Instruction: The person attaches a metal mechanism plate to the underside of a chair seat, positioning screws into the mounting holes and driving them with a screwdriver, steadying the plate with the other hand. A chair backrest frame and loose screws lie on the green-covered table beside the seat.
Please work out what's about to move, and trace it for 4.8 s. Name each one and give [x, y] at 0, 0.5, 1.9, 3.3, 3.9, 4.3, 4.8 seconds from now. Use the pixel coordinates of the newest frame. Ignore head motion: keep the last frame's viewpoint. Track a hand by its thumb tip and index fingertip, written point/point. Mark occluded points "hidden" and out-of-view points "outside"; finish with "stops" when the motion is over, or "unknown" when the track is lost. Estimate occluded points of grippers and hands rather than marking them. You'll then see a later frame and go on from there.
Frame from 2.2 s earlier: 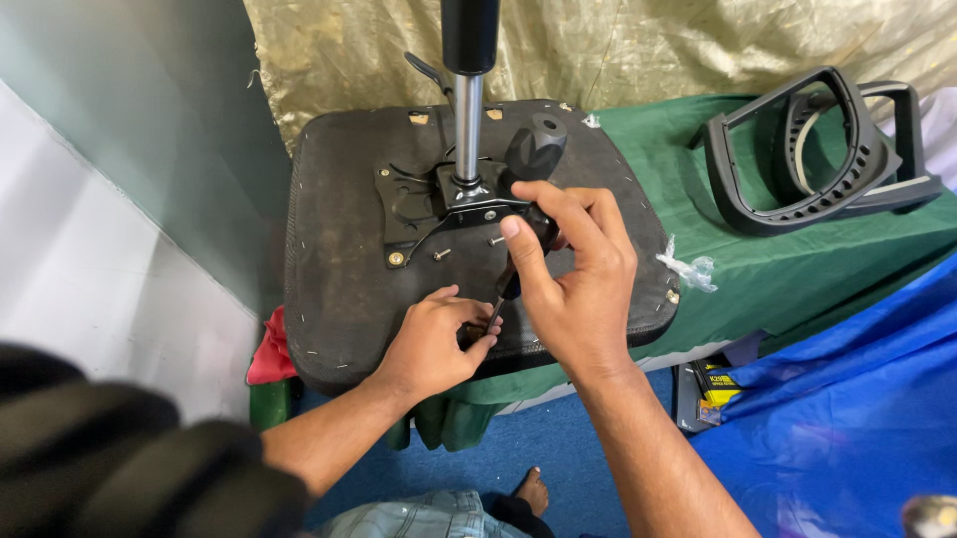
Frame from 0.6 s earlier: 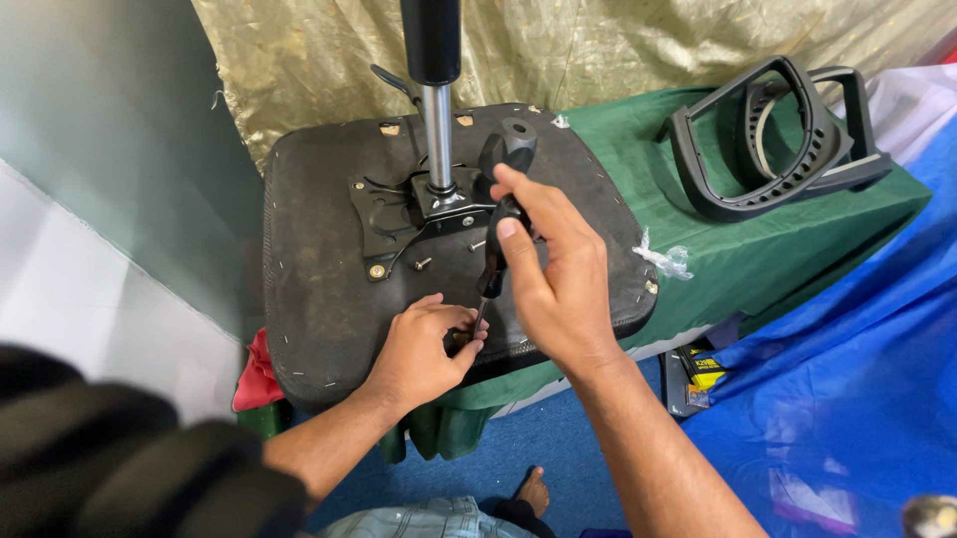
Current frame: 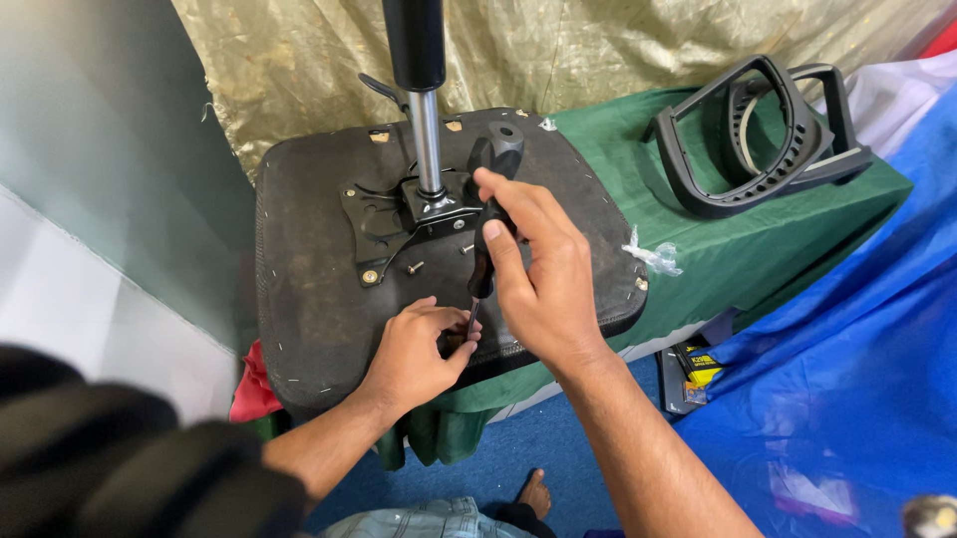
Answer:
black-handled screwdriver: [483, 266] [489, 269] [486, 262] [462, 260] [468, 259] [478, 269] [464, 266]
right hand: [494, 227]/[483, 175] [498, 219]/[486, 184] [499, 221]/[482, 166] [461, 215]/[431, 175] [475, 215]/[451, 174] [452, 222]/[466, 184] [451, 228]/[436, 185]

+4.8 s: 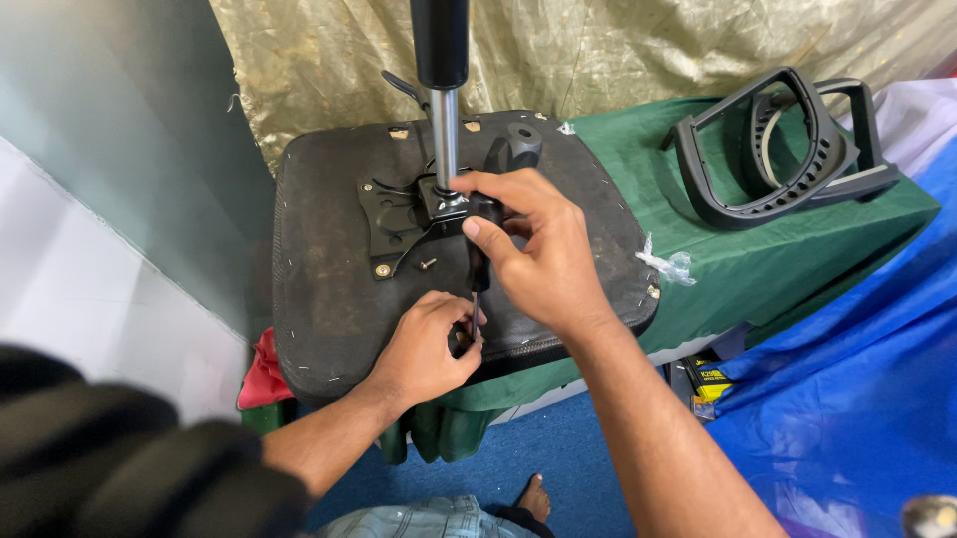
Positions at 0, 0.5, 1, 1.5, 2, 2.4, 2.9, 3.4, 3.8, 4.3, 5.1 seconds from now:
black-handled screwdriver: [478, 263] [485, 258] [493, 256] [498, 267] [497, 269] [483, 260] [494, 259] [496, 264] [472, 268] [504, 262] [483, 262]
right hand: [468, 225]/[456, 180] [489, 220]/[474, 164] [498, 208]/[486, 170] [483, 212]/[497, 186] [475, 219]/[494, 188] [490, 218]/[468, 176] [503, 210]/[487, 174] [488, 209]/[497, 191] [460, 231]/[444, 196] [519, 214]/[511, 167] [486, 224]/[475, 168]

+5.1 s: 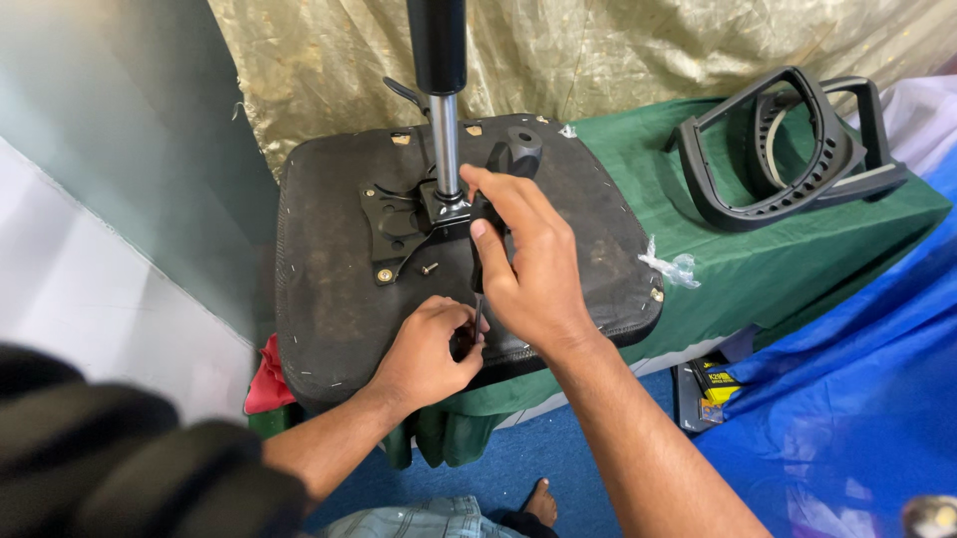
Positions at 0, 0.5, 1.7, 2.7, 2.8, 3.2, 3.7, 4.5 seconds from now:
black-handled screwdriver: [478, 266] [489, 263] [500, 265] [486, 260] [491, 262] [481, 259] [484, 259] [475, 259]
right hand: [482, 228]/[469, 172] [499, 216]/[485, 173] [502, 205]/[499, 178] [477, 222]/[477, 171] [475, 224]/[487, 177] [482, 220]/[470, 167] [491, 209]/[475, 162] [479, 223]/[457, 171]

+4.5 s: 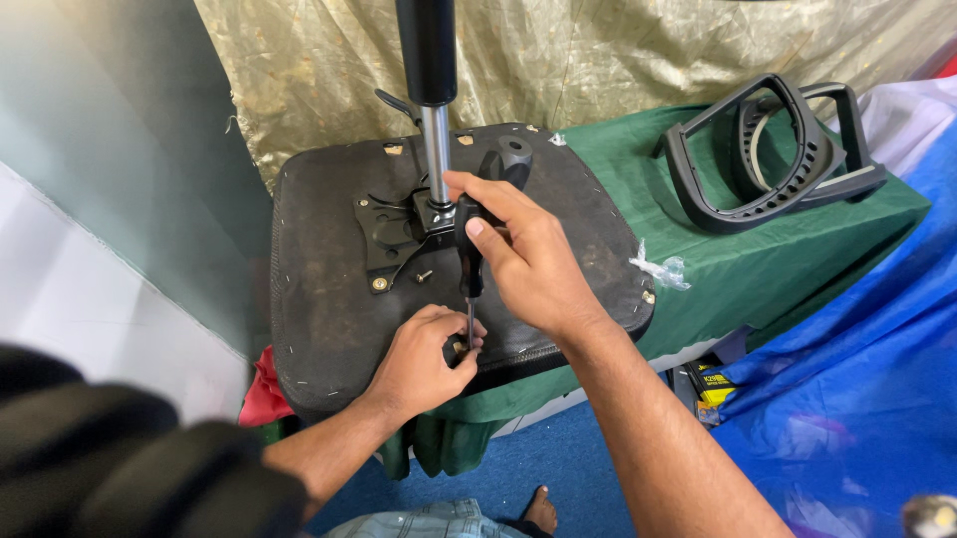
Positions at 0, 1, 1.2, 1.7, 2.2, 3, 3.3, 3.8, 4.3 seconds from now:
black-handled screwdriver: [470, 265] [483, 271] [475, 266] [467, 264] [402, 209] [374, 197] [375, 198] stops
left hand: [469, 355]/[475, 338] [472, 350]/[471, 337] [480, 343]/[477, 333] [469, 335]/[473, 327] [390, 273]/[400, 254] [379, 262]/[391, 250] [382, 274]/[393, 248] [389, 281]/[387, 235] [387, 278]/[388, 237]
right hand: [473, 229]/[450, 179] [463, 231]/[475, 189] [480, 226]/[467, 166] [448, 222]/[457, 174] [403, 183]/[394, 130] [369, 169]/[356, 117] [370, 168]/[358, 119] [378, 170]/[366, 123] [377, 178]/[364, 129]

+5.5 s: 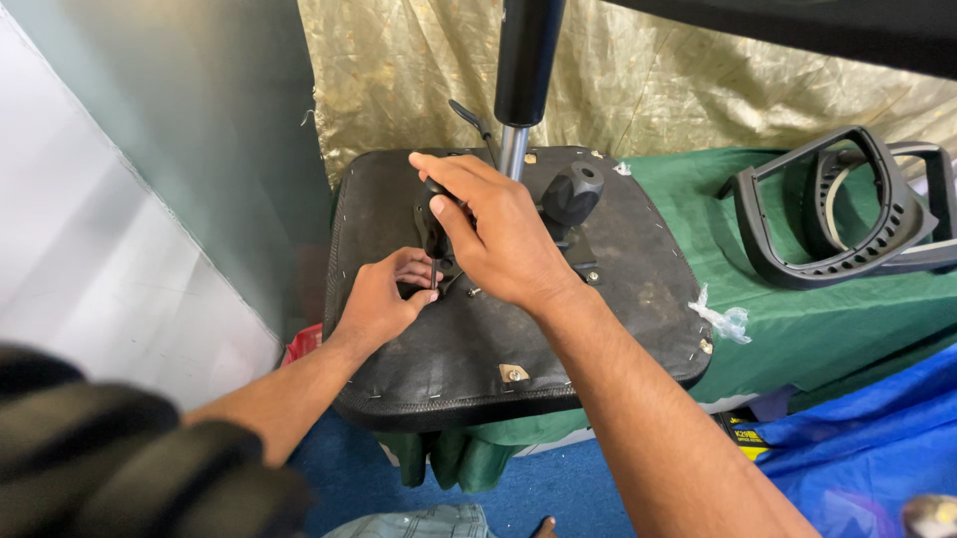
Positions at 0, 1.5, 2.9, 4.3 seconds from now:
left hand: [433, 293]/[429, 258] [441, 287]/[435, 267] [443, 286]/[439, 278] [439, 286]/[434, 268]
right hand: [438, 199]/[412, 154] [423, 208]/[413, 166] [406, 222]/[407, 180] [409, 223]/[406, 175]

